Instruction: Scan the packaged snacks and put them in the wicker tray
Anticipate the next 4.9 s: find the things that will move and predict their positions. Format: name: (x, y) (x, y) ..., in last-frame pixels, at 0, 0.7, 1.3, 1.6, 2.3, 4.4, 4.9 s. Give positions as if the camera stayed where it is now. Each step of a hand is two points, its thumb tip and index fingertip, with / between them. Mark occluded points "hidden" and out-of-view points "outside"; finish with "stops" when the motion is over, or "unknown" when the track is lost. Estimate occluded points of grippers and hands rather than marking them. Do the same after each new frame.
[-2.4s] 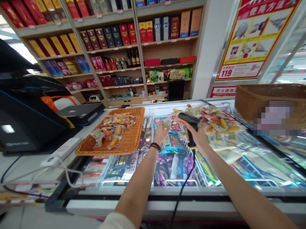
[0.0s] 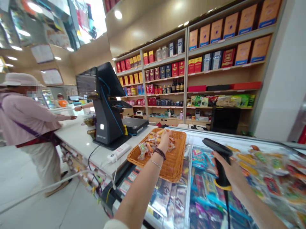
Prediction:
black barcode scanner: (220, 157) (302, 179) (258, 175) (255, 177) (248, 175) (265, 166) outside
clear snack packet with green label: hidden (250, 177) (227, 168) (215, 158) (212, 156) hidden hidden
left hand: (172, 128)/(170, 130) (266, 192)/(260, 179) (225, 173)/(226, 172) (218, 162)/(212, 158) (220, 159)/(207, 157) (224, 151)/(222, 146) (250, 166)/(249, 159)
right hand: (211, 151)/(213, 159) (289, 170)/(289, 176) (245, 172)/(255, 186) (244, 172)/(252, 187) (237, 174)/(246, 193) (254, 159)/(255, 166) (295, 173)/(297, 186)

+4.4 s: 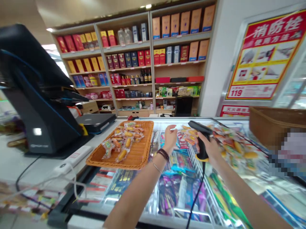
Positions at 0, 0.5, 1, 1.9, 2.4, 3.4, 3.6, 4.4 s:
black barcode scanner: (201, 135) (221, 139) (200, 146) (191, 149) (191, 149) (172, 135) (169, 134) hidden
clear snack packet with green label: hidden (195, 134) (175, 138) (170, 137) (170, 137) (137, 127) hidden hidden
left hand: (180, 131)/(179, 127) (196, 138)/(195, 133) (179, 139)/(175, 135) (172, 137)/(167, 132) (172, 137)/(167, 132) (142, 127)/(137, 124) (132, 124)/(127, 120) (196, 148)/(195, 145)
right hand: (195, 132)/(197, 137) (215, 136)/(216, 144) (195, 145)/(198, 154) (188, 152)/(194, 161) (188, 152)/(194, 161) (167, 131)/(170, 137) (163, 131)/(166, 136) unknown

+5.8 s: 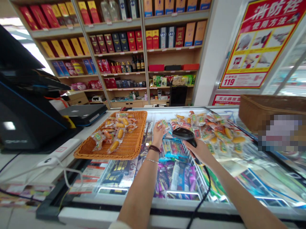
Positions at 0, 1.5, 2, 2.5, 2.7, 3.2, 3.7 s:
black barcode scanner: (186, 137) (181, 127) (156, 124) (214, 125) (210, 127) (203, 128) (190, 134)
clear snack packet with green label: (164, 125) (154, 123) (120, 119) hidden hidden hidden hidden
small red-orange snack packet: hidden hidden hidden (184, 125) (184, 126) (172, 126) (162, 125)
left hand: (167, 123)/(162, 121) (159, 120)/(155, 120) (129, 118)/(124, 113) (185, 127)/(185, 120) (186, 129)/(184, 125) (173, 129)/(172, 127) (167, 124)/(165, 125)
right hand: (183, 141)/(188, 149) (175, 123)/(178, 129) (150, 120)/(153, 124) (208, 121)/(209, 128) (206, 124)/(206, 132) (197, 127)/(199, 135) (184, 136)/(190, 145)

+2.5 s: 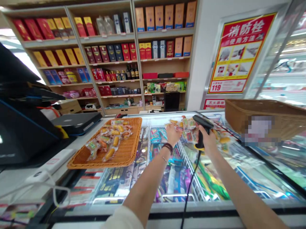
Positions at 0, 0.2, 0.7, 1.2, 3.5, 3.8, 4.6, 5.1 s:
black barcode scanner: (202, 128) (199, 130) (193, 131) (182, 138) (180, 131) (212, 129) (202, 136) (175, 136)
small red-orange snack packet: (177, 129) (178, 130) (166, 131) (157, 131) hidden hidden hidden hidden
small red snack packet: hidden hidden hidden hidden hidden hidden (171, 132) (160, 131)
left hand: (178, 131)/(177, 125) (179, 133)/(177, 129) (168, 134)/(167, 131) (162, 130)/(159, 130) (141, 123)/(139, 119) (172, 127)/(171, 123) (180, 136)/(175, 132) (166, 133)/(160, 129)
right hand: (197, 125)/(199, 131) (195, 127)/(196, 135) (188, 131)/(190, 139) (177, 140)/(182, 148) (176, 128)/(177, 131) (205, 126)/(206, 131) (197, 134)/(200, 142) (170, 138)/(175, 145)

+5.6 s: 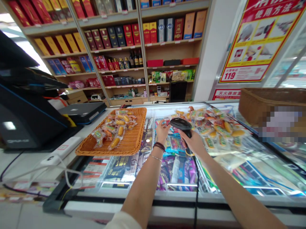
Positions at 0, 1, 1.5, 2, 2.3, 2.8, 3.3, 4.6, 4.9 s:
black barcode scanner: (183, 127) (183, 128) (184, 128) (184, 128) (185, 128) (176, 122) (167, 118) (186, 123) (184, 126)
small red snack packet: (165, 122) (166, 122) (166, 122) (167, 122) (167, 123) (148, 117) (121, 114) hidden hidden
yellow snack packet with green label: hidden hidden hidden hidden hidden hidden hidden (169, 126) (161, 123)
left hand: (171, 125)/(166, 120) (172, 125)/(167, 121) (171, 125)/(167, 121) (172, 124)/(168, 120) (172, 124)/(169, 120) (151, 114)/(147, 114) (131, 114)/(125, 106) (169, 130)/(170, 126) (166, 123)/(163, 119)
right hand: (178, 130)/(184, 140) (179, 131)/(184, 140) (179, 131)/(184, 140) (180, 131)/(184, 139) (180, 131)/(184, 139) (170, 119)/(173, 125) (162, 115)/(165, 121) (181, 122)/(184, 129) (179, 126)/(183, 134)

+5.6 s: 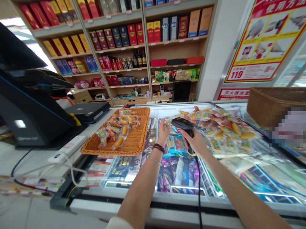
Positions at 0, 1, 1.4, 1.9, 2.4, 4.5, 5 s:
black barcode scanner: (185, 127) (166, 120) (186, 118) (211, 122) (203, 124) (191, 129) (171, 120)
yellow snack packet with green label: (167, 123) (128, 116) hidden hidden hidden hidden hidden
small reddish clear snack packet: hidden hidden hidden (179, 119) (181, 120) (172, 123) (141, 119)
left hand: (171, 125)/(167, 118) (134, 116)/(132, 113) (155, 115)/(154, 109) (183, 121)/(177, 119) (189, 122)/(183, 120) (177, 121)/(177, 121) (143, 115)/(141, 117)
right hand: (180, 130)/(185, 139) (160, 118)/(165, 125) (181, 117)/(183, 124) (206, 120)/(208, 128) (198, 123)/(201, 131) (186, 131)/(192, 139) (165, 117)/(168, 122)

